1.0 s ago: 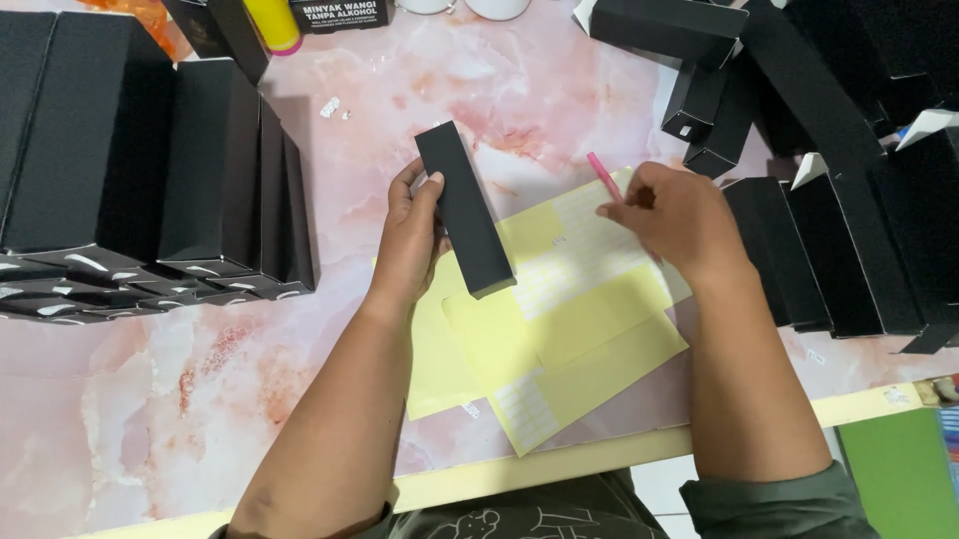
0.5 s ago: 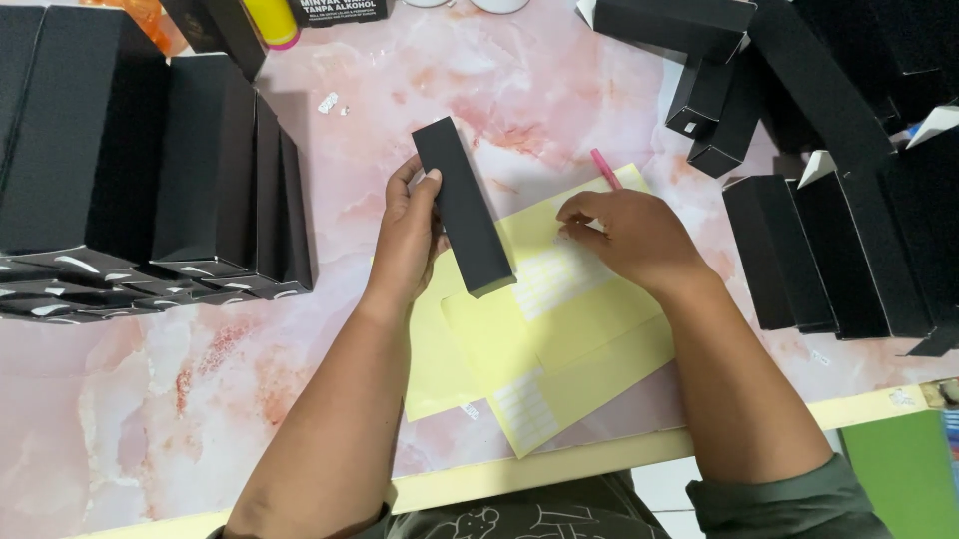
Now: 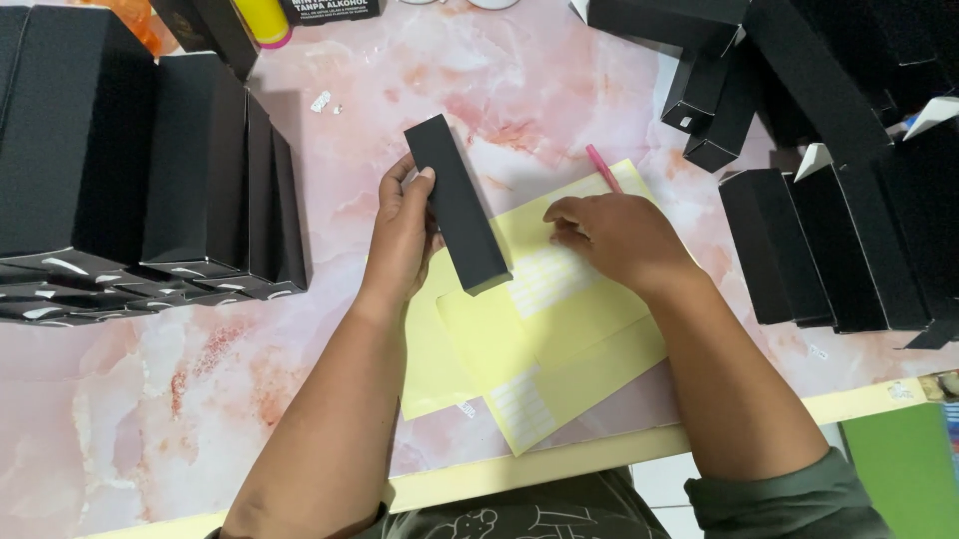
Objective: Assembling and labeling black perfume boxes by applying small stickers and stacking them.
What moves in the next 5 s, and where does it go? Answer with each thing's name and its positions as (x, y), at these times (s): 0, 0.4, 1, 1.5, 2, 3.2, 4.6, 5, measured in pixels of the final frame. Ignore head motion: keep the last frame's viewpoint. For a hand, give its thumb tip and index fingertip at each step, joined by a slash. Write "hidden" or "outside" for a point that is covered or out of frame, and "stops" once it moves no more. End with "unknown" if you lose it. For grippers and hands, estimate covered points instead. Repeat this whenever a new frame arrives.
slim black perfume box: (457, 204) (458, 203) (456, 204) (456, 204) (454, 203) (456, 203) (470, 224) (470, 224)
small white sticker: hidden hidden hidden hidden hidden (579, 212) (536, 219) (511, 219)
left hand: (427, 176)/(418, 167) (428, 177)/(418, 165) (425, 175)/(417, 166) (425, 176)/(418, 166) (423, 173)/(417, 164) (426, 177)/(414, 165) (527, 243)/(507, 179) (499, 231)/(461, 165)
right hand: (563, 235)/(556, 218) (560, 232)/(557, 226) (558, 235)/(558, 226) (556, 235)/(562, 227) (564, 238)/(565, 238) (574, 215)/(574, 209) (545, 227)/(543, 217) (537, 235)/(544, 206)

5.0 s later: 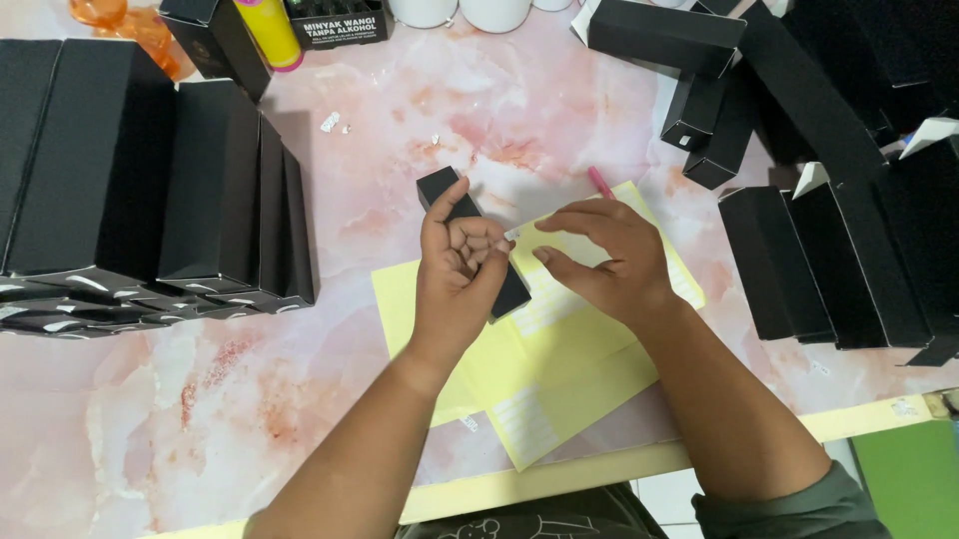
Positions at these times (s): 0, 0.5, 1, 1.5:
left hand: (500, 247)/(463, 183) (516, 260)/(474, 189) (502, 261)/(458, 178) (519, 255)/(479, 188)
right hand: (537, 250)/(543, 223) (534, 253)/(531, 245) (529, 260)/(525, 251) (539, 243)/(537, 230)

